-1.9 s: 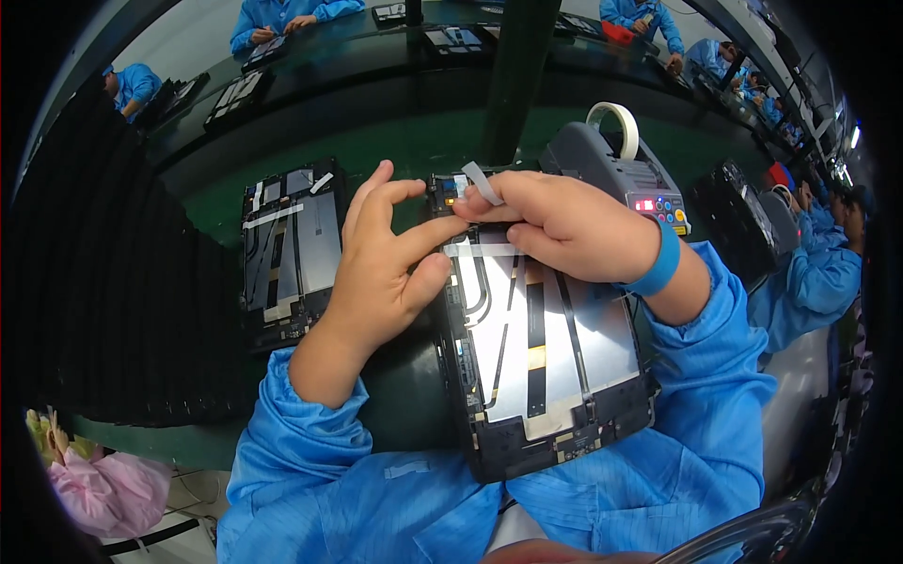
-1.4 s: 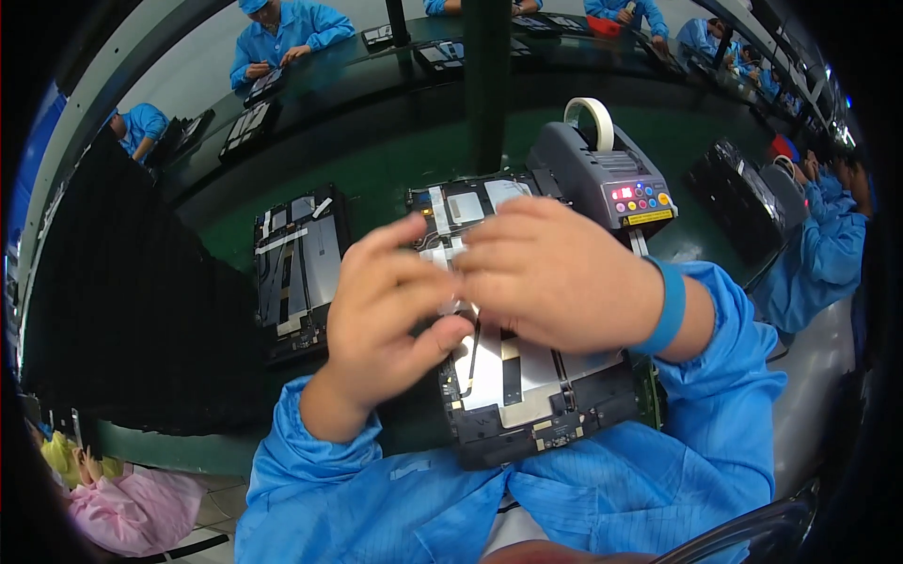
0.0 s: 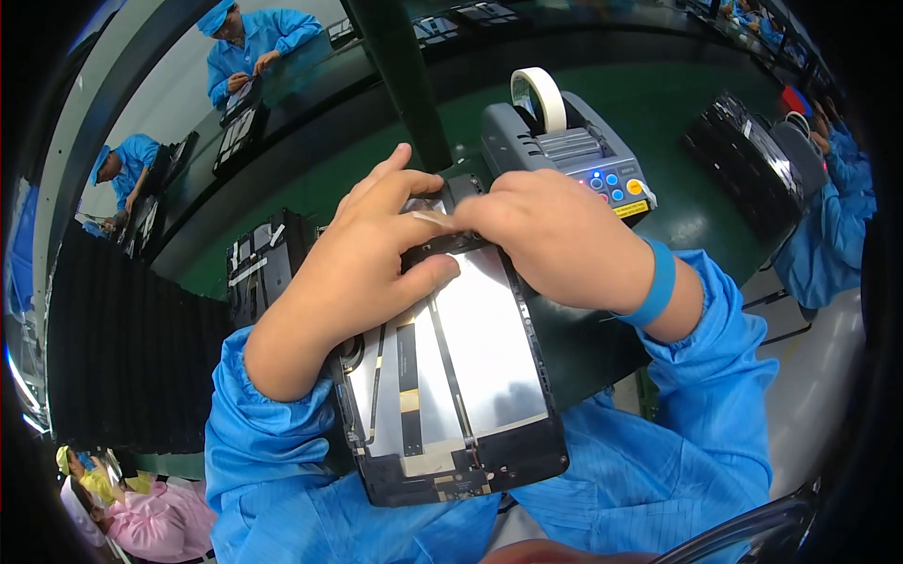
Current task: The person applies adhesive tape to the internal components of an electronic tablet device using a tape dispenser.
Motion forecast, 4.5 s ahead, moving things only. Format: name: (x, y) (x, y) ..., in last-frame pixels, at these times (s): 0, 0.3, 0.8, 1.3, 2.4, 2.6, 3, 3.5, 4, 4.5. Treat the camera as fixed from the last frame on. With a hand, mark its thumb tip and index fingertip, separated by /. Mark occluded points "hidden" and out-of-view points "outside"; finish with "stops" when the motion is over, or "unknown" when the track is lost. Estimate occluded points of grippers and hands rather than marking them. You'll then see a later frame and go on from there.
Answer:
opened tablet with silver backplate: (444, 345) (444, 344) (446, 345) (453, 339) (240, 299) (243, 299) (246, 293) (246, 301) stops
tall stack of black trays: (127, 352) (127, 352) (127, 352) (127, 352) (127, 352) (127, 352) (127, 352) (120, 403) stops
short white tape strip: hidden hidden hidden hidden (198, 242) (204, 241) (218, 240) (221, 249) stops
short white tape strip: (433, 220) (468, 212) (466, 221) (469, 215) (251, 230) (259, 234) stops
left hand: (440, 269)/(453, 231) (438, 230)/(442, 213) (446, 211)/(446, 206) (391, 234)/(450, 236) (212, 315)/(197, 279) (215, 311)/(199, 276) (229, 311)/(215, 277) (208, 309)/(228, 308) (202, 344)/(233, 322) (190, 350)/(224, 327)
right hand: (491, 230)/(469, 218) (489, 210)/(492, 198) (469, 210)/(490, 213) (495, 213)/(527, 185) (445, 447)/(413, 371) unknown

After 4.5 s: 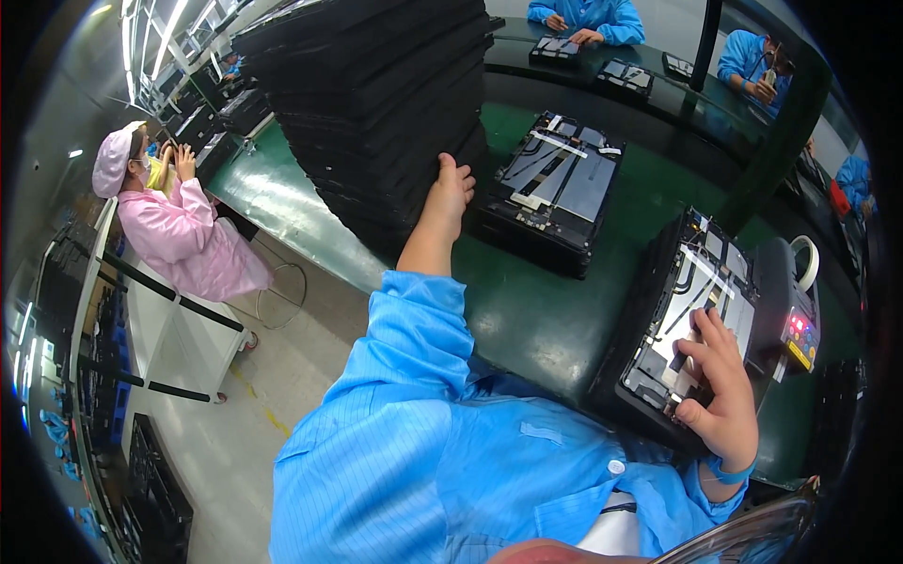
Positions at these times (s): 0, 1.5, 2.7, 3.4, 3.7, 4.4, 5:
opened tablet with silver backplate: (557, 173) (557, 173) (557, 173) (557, 173) (557, 173) (557, 173) (529, 154)
short stack of opened tablets: (539, 245) (539, 245) (539, 245) (539, 245) (539, 245) (539, 245) (523, 200)
tall stack of black trays: (374, 113) (293, 106) (263, 101) stops
short white tape strip: (553, 123) (553, 123) (553, 123) (553, 123) (553, 123) (553, 123) (526, 111)
short white tape strip: (610, 151) (610, 151) (610, 151) (610, 151) (610, 151) (610, 151) (579, 132)
left hand: (439, 151)/(466, 168) (327, 130)/(362, 143) (283, 134)/(315, 141) (288, 140)/(307, 143) (294, 153)/(306, 152) (587, 264)/(629, 233) (556, 237)/(565, 214)
right hand: (677, 412)/(687, 349) (673, 420)/(697, 370) (708, 447)/(722, 405) (771, 437)/(766, 404) (691, 404)/(699, 373) (739, 391)/(740, 387) (760, 422)/(754, 418)

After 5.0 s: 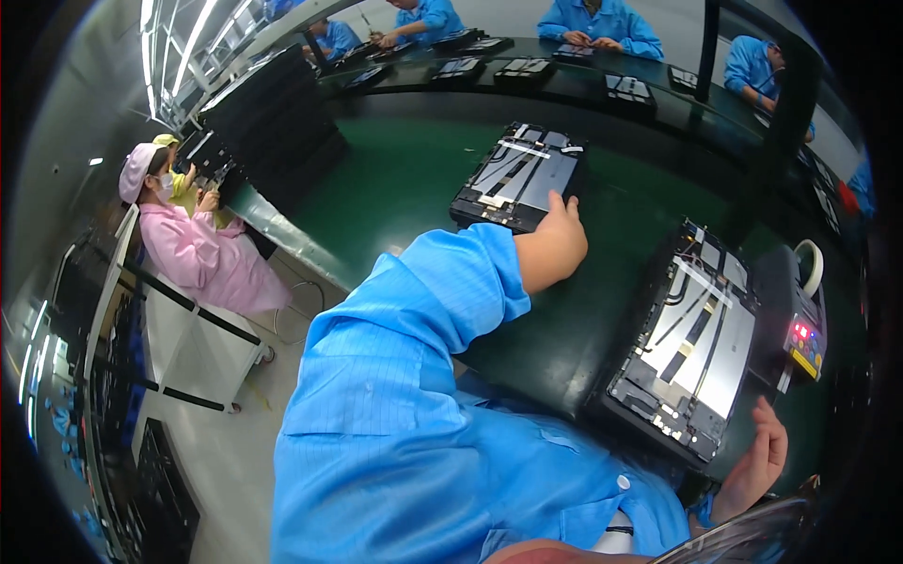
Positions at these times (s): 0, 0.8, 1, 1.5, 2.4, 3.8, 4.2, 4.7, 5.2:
opened tablet with silver backplate: (522, 173) (490, 169) stops
opened tablet with silver backplate: (691, 338) (682, 334) (653, 348) (639, 350) (635, 343) (673, 343) (670, 337) (668, 337) (666, 349)
short white tape strip: (571, 149) hidden hidden hidden hidden (534, 138) stops
short white tape strip: hidden hidden (779, 375) (783, 370) (779, 369) (682, 265) (679, 230) (644, 207) (663, 224)
short white tape strip: hidden hidden (784, 378) (786, 373) (783, 372) (696, 218) (697, 198) (636, 184) (669, 195)
left hand: (554, 254)/(563, 231) (616, 257)/(638, 268) (582, 261)/(617, 277) (590, 268)/(605, 264) (591, 261)/(599, 251) (625, 277)/(640, 269) (623, 264)/(635, 253) (625, 267)/(635, 259) (625, 272)/(644, 252)
right hand: (762, 434)/(757, 429) (733, 358)/(703, 336) (712, 366)/(700, 330) (776, 372)/(761, 372) (779, 371)/(764, 373) (673, 288)/(688, 245) (678, 271)/(689, 223) (661, 241)/(643, 205) (666, 255)/(667, 217)

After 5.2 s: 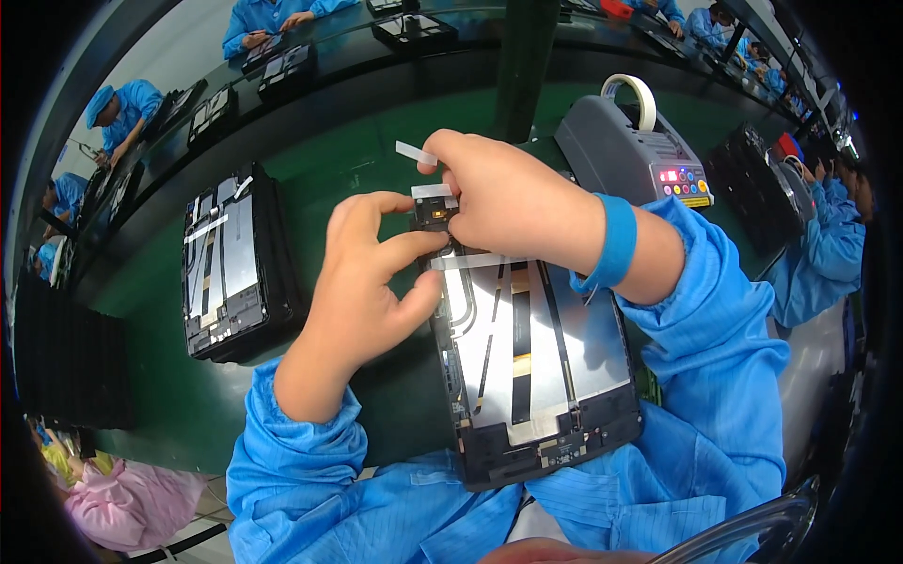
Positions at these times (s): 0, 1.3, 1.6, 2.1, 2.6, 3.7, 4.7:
opened tablet with silver backplate: (533, 333) (527, 328) (529, 327) (530, 324) (528, 324) (558, 313) (518, 319)
short white tape strip: (430, 190) (445, 241) (455, 225) (453, 216) (453, 223) (499, 223) hidden
short white tape strip: (416, 152) (438, 155) (440, 132) (433, 144) (457, 176) (568, 384) (550, 169)
left hand: (423, 275)/(430, 237) (432, 274)/(437, 244) (431, 277)/(439, 243) (431, 276)/(440, 243) (430, 275)/(440, 242) (548, 396)/(560, 380) (537, 233)/(543, 215)
right hand: (458, 215)/(431, 171) (455, 222)/(448, 180) (464, 199)/(454, 156) (465, 210)/(453, 167) (495, 214)/(461, 191) (580, 383)/(585, 357) (583, 214)/(569, 184)

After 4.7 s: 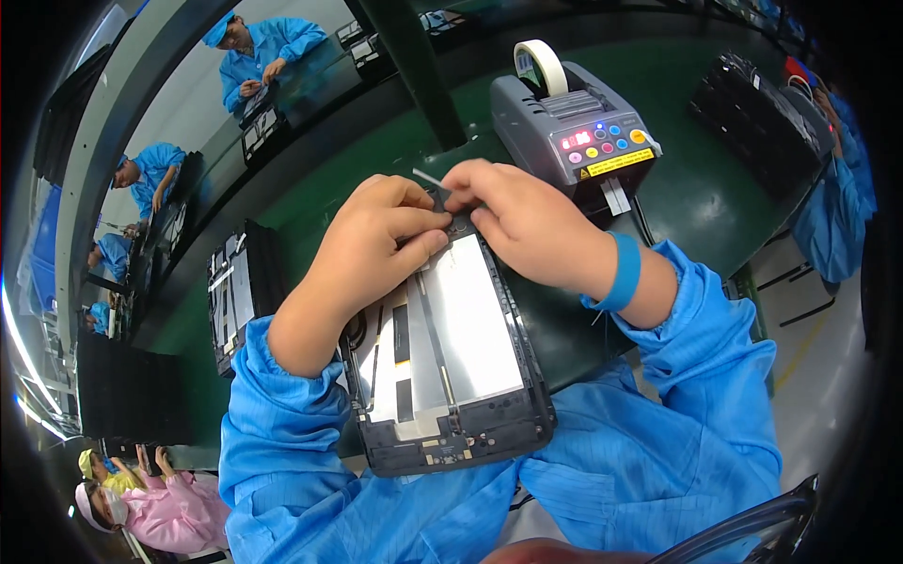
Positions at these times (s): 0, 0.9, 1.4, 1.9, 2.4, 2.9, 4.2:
opened tablet with silver backplate: (437, 324) (443, 327) (447, 322) (419, 339) (235, 315) (229, 294) (226, 289)
short white tape strip: hidden hidden hidden (322, 272) (157, 261) (195, 260) (201, 257)
short white tape strip: (430, 179) (459, 216) (466, 212) (455, 213) (241, 188) (242, 227) (240, 225)
left hand: (437, 242)/(443, 223) (433, 233)/(441, 220) (453, 229)/(433, 221) (320, 347)/(350, 286) (192, 349)/(178, 295) (199, 312)/(197, 285) (202, 305)/(200, 290)
right hand: (482, 211)/(454, 187) (455, 207)/(471, 204) (454, 202)/(479, 201) (493, 359)/(511, 266) (442, 423)/(424, 285) (475, 419)/(455, 367) (488, 408)/(468, 375)

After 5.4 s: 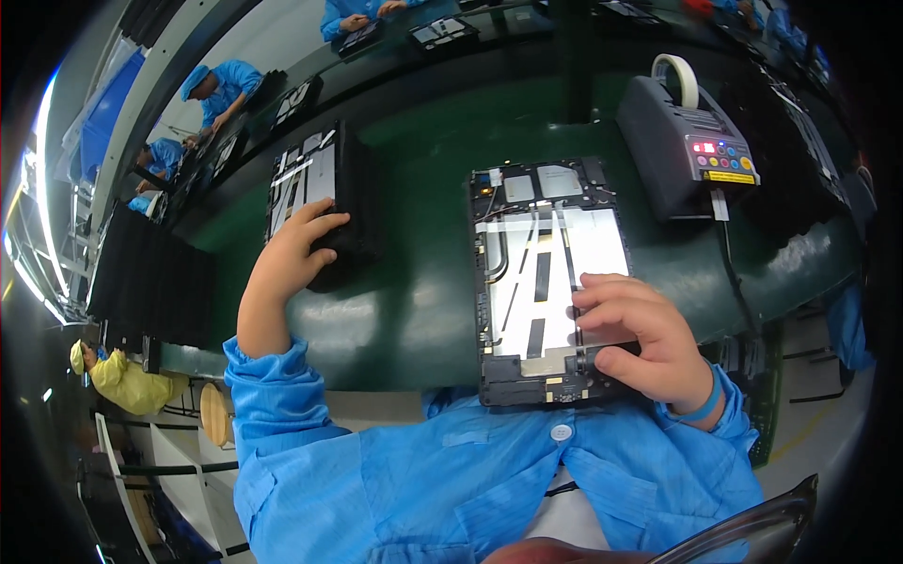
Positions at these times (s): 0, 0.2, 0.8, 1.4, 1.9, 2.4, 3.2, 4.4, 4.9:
opened tablet with silver backplate: (550, 282) (550, 282) (550, 282) (550, 282) (550, 282) (570, 295) (578, 289) stops
short white tape strip: (715, 206) (715, 206) (710, 203) (580, 343) (528, 290) (469, 163) (472, 166) (499, 189) (503, 188)
short white tape strip: (722, 206) (722, 206) (716, 203) (590, 350) (544, 282) (492, 150) (479, 139) (510, 162) (504, 128)
left hand: (331, 258)/(345, 217) (326, 261)/(338, 223) (373, 268)/(385, 215) (581, 375)/(584, 323) (530, 338)/(531, 299) (487, 258)/(475, 215) (493, 258)/(492, 214) stops
right hand: (596, 361)/(584, 327) (589, 363)/(580, 330) (714, 207)/(700, 218) (590, 364)/(602, 352) (555, 315)/(555, 284) (516, 212)/(502, 169) (511, 194)/(503, 169) (515, 183)/(531, 192) (520, 178)/(521, 166)

